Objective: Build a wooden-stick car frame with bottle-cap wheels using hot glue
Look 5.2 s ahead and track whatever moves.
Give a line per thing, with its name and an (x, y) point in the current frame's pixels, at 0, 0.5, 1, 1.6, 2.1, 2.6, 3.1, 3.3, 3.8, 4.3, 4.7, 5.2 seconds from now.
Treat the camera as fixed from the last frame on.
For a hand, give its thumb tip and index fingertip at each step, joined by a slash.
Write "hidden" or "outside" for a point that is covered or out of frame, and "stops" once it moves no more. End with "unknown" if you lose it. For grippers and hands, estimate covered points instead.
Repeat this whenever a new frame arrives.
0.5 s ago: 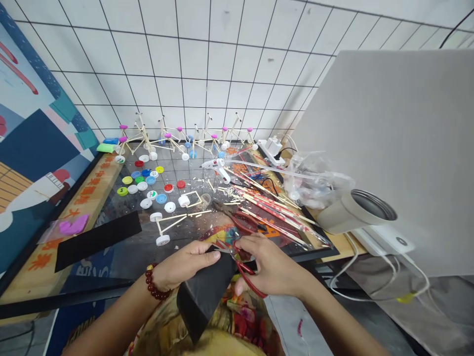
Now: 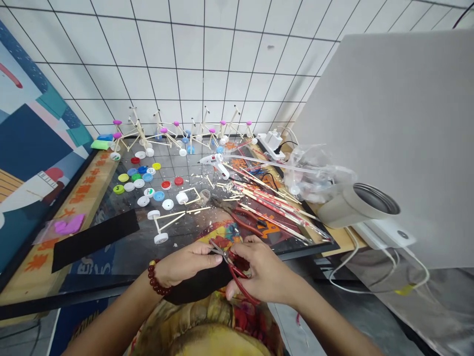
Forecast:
black sheet strip: (200, 284) (206, 276) (205, 287) (194, 290) (199, 287) (198, 282) (198, 290) (197, 290) (196, 291) (200, 282) (200, 292) (199, 290)
red-handled scissors: (233, 267) (246, 257) (256, 247) (250, 263) (244, 266) (248, 255) (242, 267) (240, 266) (240, 266) (250, 263) (243, 265) (242, 264)
left hand: (230, 258)/(239, 265) (227, 250)/(233, 264) (222, 246)/(229, 253) (216, 247)/(222, 250) (221, 256)/(228, 256) (216, 253)/(223, 255) (219, 261)/(228, 257) (219, 261)/(230, 260) (219, 261)/(228, 262) (213, 251)/(223, 250) (219, 261)/(230, 256) (219, 261)/(228, 257)
right hand: (220, 297)/(241, 271) (228, 255)/(240, 260) (234, 257)/(239, 244) (237, 283)/(251, 263) (236, 297)/(249, 275) (240, 268)/(251, 273) (232, 291)/(247, 266) (231, 292)/(245, 268) (231, 282)/(247, 272) (236, 278)/(251, 259) (235, 290)/(247, 266) (232, 286)/(244, 269)

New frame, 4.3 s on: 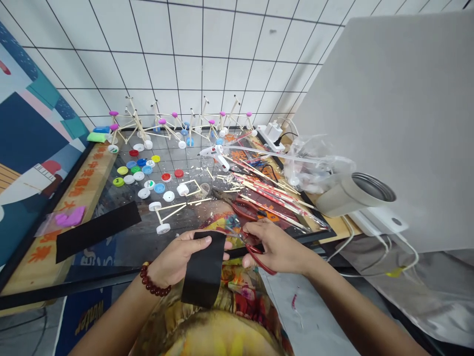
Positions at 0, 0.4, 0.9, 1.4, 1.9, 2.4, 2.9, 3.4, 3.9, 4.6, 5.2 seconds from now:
black sheet strip: (204, 268) (204, 276) (203, 274) (204, 271) (213, 254) (205, 234) (205, 240) (208, 289) (205, 271) (208, 256) (211, 257)
red-handled scissors: (251, 249) (245, 251) (243, 251) (252, 239) (244, 252) (261, 237) (266, 242) (249, 254) (241, 251) (245, 246) (238, 242)
left hand: (216, 238)/(225, 238) (222, 248)/(232, 243) (222, 247)/(230, 244) (216, 240)/(226, 240) (199, 218)/(213, 213) (164, 223)/(159, 200) (195, 245)/(208, 232) (211, 261)/(220, 260) (199, 243)/(207, 244) (204, 241)/(208, 240) (208, 244)/(213, 240)
right hand: (238, 264)/(252, 246) (237, 274)/(249, 252) (234, 271)/(245, 255) (237, 250)/(251, 243) (223, 260)/(232, 251) (235, 246)/(244, 236) (232, 243)/(244, 235) (224, 254)/(233, 248) (218, 248)/(227, 245) (221, 254)/(227, 240) (216, 243)/(224, 237)

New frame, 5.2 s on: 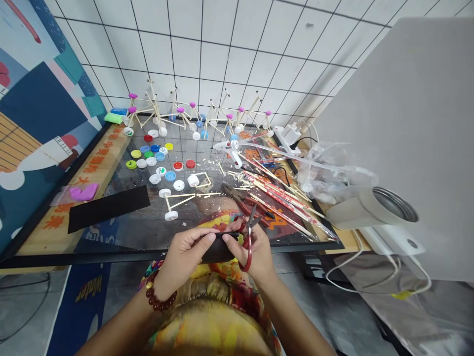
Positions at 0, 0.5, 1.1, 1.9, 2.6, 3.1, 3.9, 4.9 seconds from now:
black sheet strip: (218, 249) (219, 251) (219, 250) (219, 255) (213, 259) (214, 253) (220, 255) (218, 250)
red-handled scissors: (247, 238) (246, 241) (250, 236) (250, 243) (242, 249) (255, 245) (251, 233) (247, 237)
right hand: (224, 236)/(233, 232) (224, 235)/(232, 231) (228, 231)/(237, 229) (225, 236)/(235, 234) (227, 245)/(232, 247) (227, 245)/(239, 236) (227, 231)/(237, 231) (221, 236)/(235, 234)

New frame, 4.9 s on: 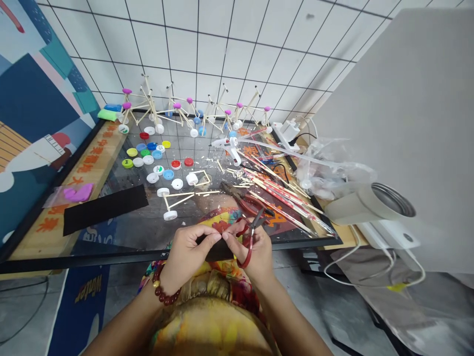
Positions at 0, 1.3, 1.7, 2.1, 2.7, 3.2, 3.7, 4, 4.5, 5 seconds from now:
black sheet strip: (218, 250) (219, 241) (221, 243) (220, 244) (219, 242) (215, 247) (217, 246) (217, 250) (213, 260) (213, 250)
red-handled scissors: (248, 236) (260, 222) (254, 227) (252, 228) (258, 224) (253, 230) (251, 233) (250, 234) (248, 235) (256, 230)
left hand: (219, 233)/(221, 238) (220, 223)/(217, 235) (222, 225)/(220, 233) (221, 225)/(218, 239) (221, 225)/(218, 237) (218, 225)/(217, 234) (219, 227)/(218, 235) (221, 230)/(219, 237) (226, 234)/(225, 240) (217, 222)/(212, 234)
right hand: (222, 236)/(236, 233) (239, 220)/(246, 220) (230, 229)/(241, 226) (231, 227)/(239, 227) (237, 224)/(243, 224) (230, 231)/(240, 230) (229, 232)/(240, 231) (228, 234)/(240, 231) (224, 239)/(236, 232) (233, 231)/(244, 229)

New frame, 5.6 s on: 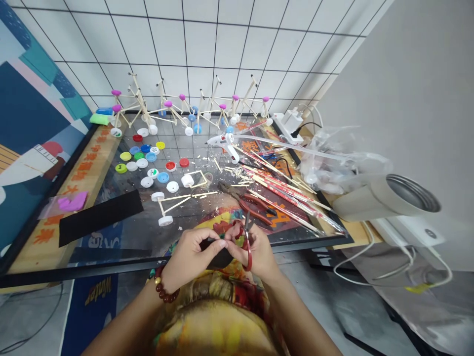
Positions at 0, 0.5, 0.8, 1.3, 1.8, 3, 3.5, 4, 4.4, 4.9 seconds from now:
black sheet strip: (219, 257) (215, 261) (214, 259) (214, 252) (216, 253) (211, 256) (213, 263) (215, 233) (217, 218) (217, 210)
red-handled scissors: (247, 242) (238, 249) (241, 246) (245, 245) (244, 245) (246, 240) (257, 224) (267, 204) (260, 187) (258, 180)
left hand: (223, 240)/(224, 247) (217, 238)/(218, 249) (216, 237)/(213, 245) (211, 236)/(211, 245) (219, 240)/(221, 248) (210, 235)/(213, 237) (221, 224)/(220, 233) (236, 207)/(233, 204) (231, 188)/(229, 196) (225, 179)/(224, 191)
right hand: (221, 246)/(233, 237) (220, 246)/(228, 242) (220, 245)/(231, 242) (224, 242)/(235, 241) (224, 248)/(233, 245) (223, 243)/(236, 237) (232, 227)/(243, 222) (238, 209)/(252, 203) (237, 194)/(248, 190) (236, 182)/(246, 184)

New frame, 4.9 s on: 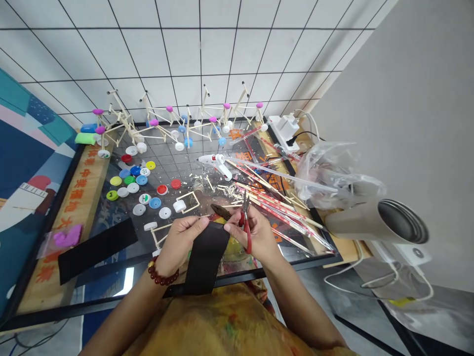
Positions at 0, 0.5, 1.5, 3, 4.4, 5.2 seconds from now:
black sheet strip: (205, 257) (211, 255) (213, 256) (209, 256) (199, 199) (212, 190)
red-handled scissors: (246, 222) (247, 220) (250, 221) (250, 225) (261, 170) (257, 173)
left hand: (213, 221)/(214, 228) (221, 220)/(221, 223) (224, 219)/(221, 221) (211, 224)/(199, 247) (200, 165)/(198, 170) (214, 170)/(208, 169)
right hand: (223, 226)/(235, 222) (224, 228)/(236, 221) (227, 226)/(238, 221) (223, 237)/(237, 228) (235, 171)/(250, 168) (232, 171)/(248, 167)

